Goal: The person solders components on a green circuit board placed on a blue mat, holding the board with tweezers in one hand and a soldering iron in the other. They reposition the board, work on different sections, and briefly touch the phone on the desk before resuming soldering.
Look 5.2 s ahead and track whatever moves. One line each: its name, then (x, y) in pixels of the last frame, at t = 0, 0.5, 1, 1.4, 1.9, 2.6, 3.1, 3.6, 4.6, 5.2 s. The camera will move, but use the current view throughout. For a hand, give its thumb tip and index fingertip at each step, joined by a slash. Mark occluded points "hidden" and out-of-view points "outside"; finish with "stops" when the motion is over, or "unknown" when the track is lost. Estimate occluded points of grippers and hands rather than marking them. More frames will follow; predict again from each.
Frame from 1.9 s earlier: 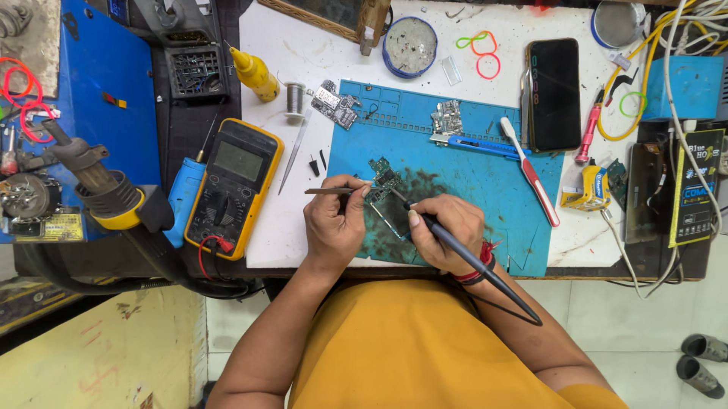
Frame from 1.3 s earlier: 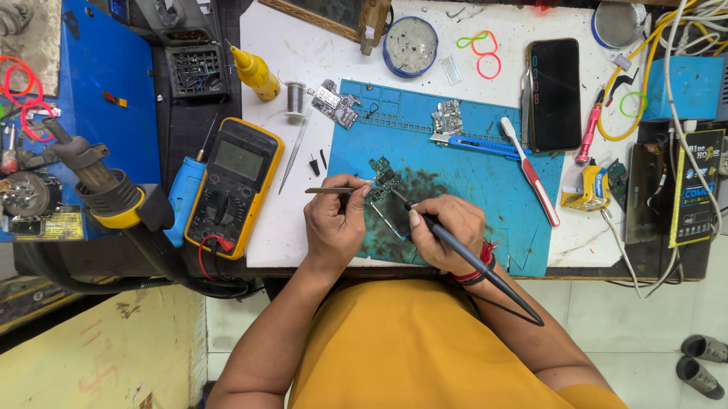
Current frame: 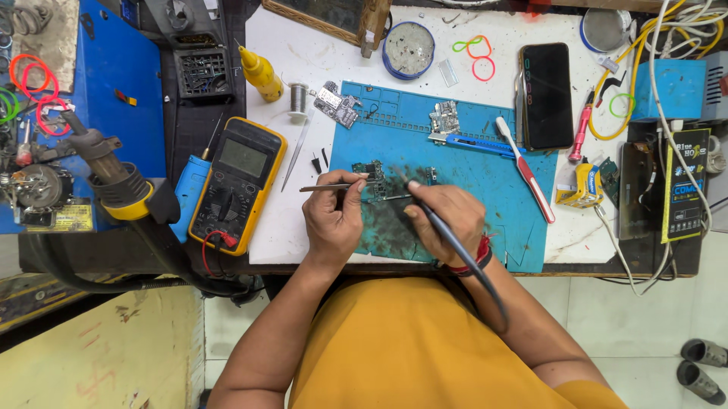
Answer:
green circuit board: (378, 184) (375, 175) (365, 174) (365, 171) stops
metal tweezers: (332, 187) (333, 179) (327, 173) (329, 166) (321, 159) stops
soldering iron: (441, 227) (435, 216) (425, 210) (426, 204) stops
left hand: (362, 181)/(356, 178) (362, 173)/(356, 170) (353, 168)/(348, 165) (350, 164)/(345, 160) (347, 153)/(345, 153) stops
right hand: (409, 202)/(415, 187) (402, 191)/(407, 186) (396, 187)/(399, 184) (399, 185)/(401, 179) (402, 184)/(402, 177) (398, 184)/(401, 182) stops

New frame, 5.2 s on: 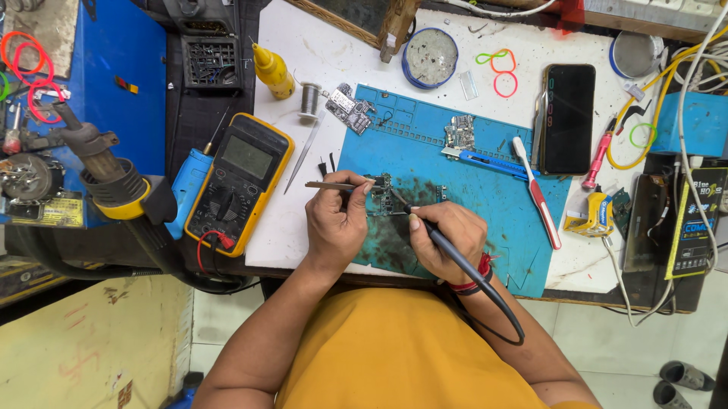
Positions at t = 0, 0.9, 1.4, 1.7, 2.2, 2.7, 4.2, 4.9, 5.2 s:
green circuit board: (382, 195) (389, 204) (393, 211) (395, 209) (395, 206) (394, 206) (392, 198) (391, 190) (392, 191)
metal tweezers: (337, 186) (323, 189) (335, 194) (346, 195) (349, 194) (349, 194) (326, 218) (346, 189) (345, 189)
soldering iron: (441, 240) (415, 233) (445, 241) (461, 254) (457, 252) (457, 252) (442, 240) (459, 238) (458, 239)
left hand: (369, 184)/(362, 181) (348, 185)/(340, 178) (365, 195)/(359, 191) (375, 195)/(371, 191) (378, 193)/(374, 191) (379, 193)/(374, 191) (357, 218)/(350, 208) (377, 189)/(371, 187) (377, 190)/(371, 188)
right hand: (413, 215)/(418, 214) (385, 233)/(401, 190) (420, 220)/(434, 192) (434, 228)/(434, 220) (428, 227)/(430, 223) (427, 227)/(430, 223) (411, 219)/(433, 190) (425, 215)/(430, 211) (424, 215)/(429, 210)

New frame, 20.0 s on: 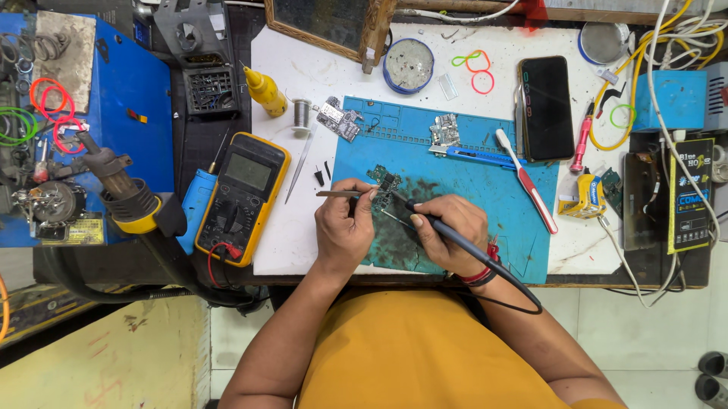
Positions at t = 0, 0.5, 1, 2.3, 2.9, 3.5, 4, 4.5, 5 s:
green circuit board: (387, 187) (388, 187) (387, 187) (387, 188) (387, 189) (386, 186) (392, 204) (391, 192) (390, 190)
metal tweezers: (345, 193) (346, 193) (345, 194) (345, 194) (345, 196) (345, 192) (323, 196) (325, 192) (343, 189)
soldering iron: (449, 233) (450, 232) (452, 233) (449, 236) (447, 236) (449, 230) (415, 217) (418, 215) (452, 232)
left hand: (373, 190)/(367, 189) (373, 189)/(369, 188) (373, 190)/(369, 189) (373, 190)/(368, 189) (373, 192)/(369, 189) (373, 189)/(368, 186) (343, 189)/(337, 183) (351, 187)/(342, 183) (370, 187)/(364, 185)
right hand: (413, 214)/(421, 209) (414, 212)/(422, 208) (416, 212)/(424, 208) (416, 213)/(423, 212) (414, 215)/(420, 210) (417, 210)/(424, 205) (414, 215)/(391, 183) (398, 198)/(407, 174) (423, 212)/(424, 209)

